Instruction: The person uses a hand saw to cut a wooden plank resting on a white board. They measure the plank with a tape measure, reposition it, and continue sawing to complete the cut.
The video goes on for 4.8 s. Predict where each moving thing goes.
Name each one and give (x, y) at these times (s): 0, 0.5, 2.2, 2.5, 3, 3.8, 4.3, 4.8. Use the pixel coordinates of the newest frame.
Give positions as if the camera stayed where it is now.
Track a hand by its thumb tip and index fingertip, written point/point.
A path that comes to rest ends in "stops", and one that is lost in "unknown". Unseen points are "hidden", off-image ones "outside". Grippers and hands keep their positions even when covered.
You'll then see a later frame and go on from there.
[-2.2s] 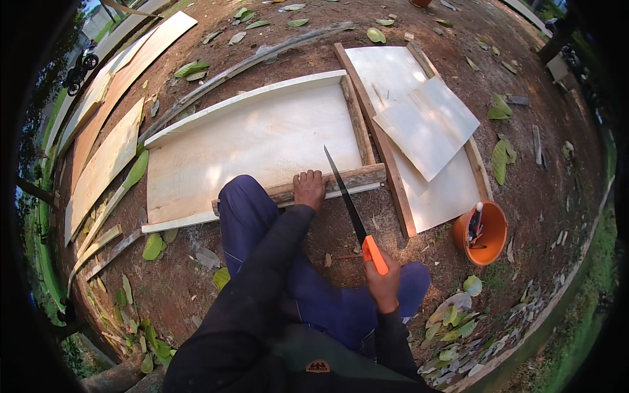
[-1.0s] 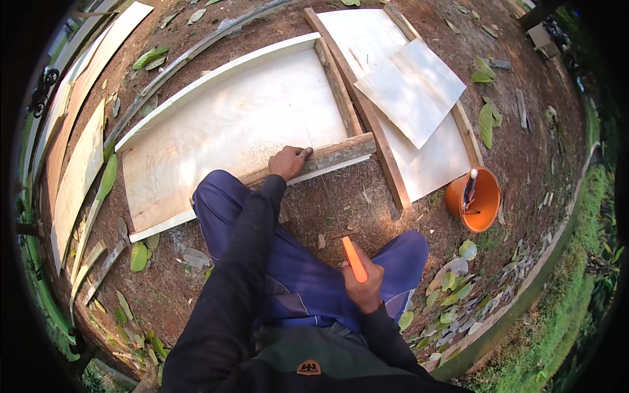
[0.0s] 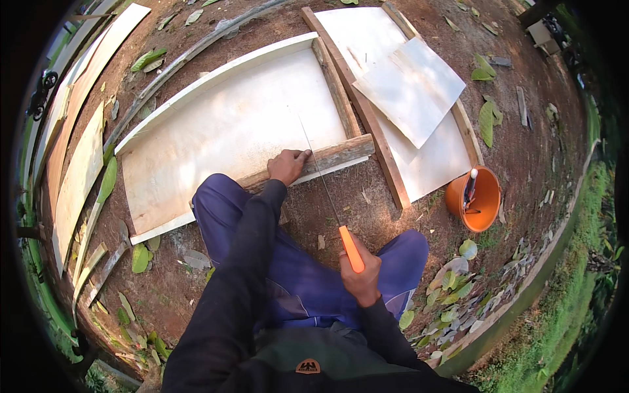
hand saw with orange handle: (336, 214) (322, 183) (320, 182) (320, 184) (320, 163) (335, 215) (325, 193) (322, 179)
left hand: (308, 151)/(301, 158) (307, 152)/(300, 158) (295, 156)/(291, 170) stops
right hand: (343, 252)/(348, 229) (331, 232)/(336, 210) (324, 225)/(330, 202) (331, 233)/(336, 209) (331, 207)/(332, 188) (342, 253)/(346, 228) (333, 233)/(338, 209) (333, 225)/(337, 202)

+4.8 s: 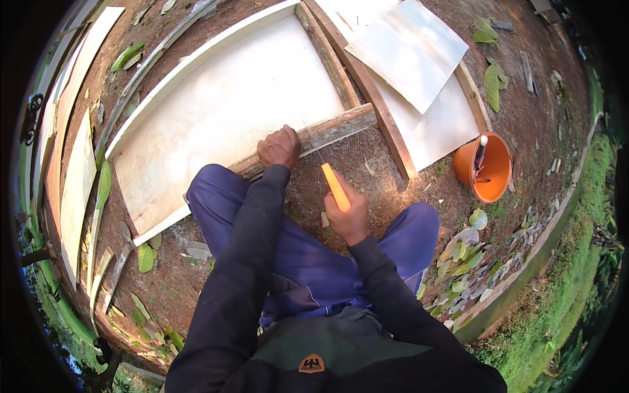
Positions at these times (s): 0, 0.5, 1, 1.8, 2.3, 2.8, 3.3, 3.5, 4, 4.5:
hand saw with orange handle: (319, 156) (319, 155) (318, 147) (349, 226) (338, 207) (331, 187) (322, 161) (334, 197) (336, 208) (348, 223)
right hand: (335, 205)/(337, 180) (333, 204)/(336, 178) (333, 197)/(335, 172) (357, 256)/(359, 231) (346, 240)/(349, 214) (341, 227)/(343, 200) (334, 206)/(338, 180) (343, 231)/(346, 206) (344, 241)/(348, 213) (352, 254)/(355, 229)

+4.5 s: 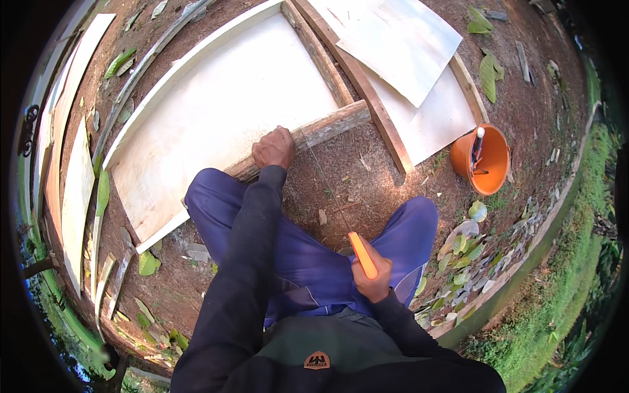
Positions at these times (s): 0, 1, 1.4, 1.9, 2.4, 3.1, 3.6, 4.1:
hand saw with orange handle: (345, 219) (343, 212) (347, 231) (345, 218) (334, 204) (310, 160) (320, 177) (331, 193)
right hand: (351, 251)/(353, 225) (353, 242)/(355, 216) (356, 257)/(357, 230) (354, 252)/(356, 224) (344, 240)/(347, 212) (323, 201)/(328, 175) (331, 215)/(333, 186) (342, 227)/(344, 201)

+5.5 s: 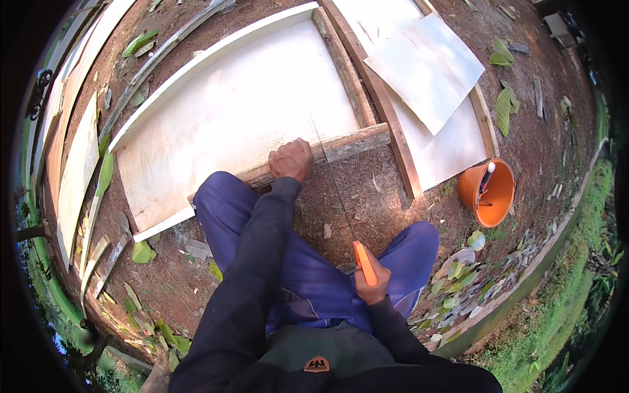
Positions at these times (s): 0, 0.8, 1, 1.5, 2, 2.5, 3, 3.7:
hand saw with orange handle: (352, 230) (337, 185) (344, 197) (333, 161) (330, 154) (333, 166) (331, 174) (342, 209)
left hand: (300, 142)/(297, 154) (304, 144)/(300, 157) (304, 143)/(300, 151) (305, 142)/(300, 152) (301, 148)/(299, 141) (303, 139)/(297, 151) (298, 142)/(293, 150) (295, 138)/(288, 148)
right hand: (357, 257)/(359, 233) (346, 222)/(350, 198) (352, 235)/(356, 211) (342, 209)/(346, 184) (339, 204)/(344, 179) (342, 213)/(345, 186) (339, 217)/(345, 191) (348, 243)/(355, 218)

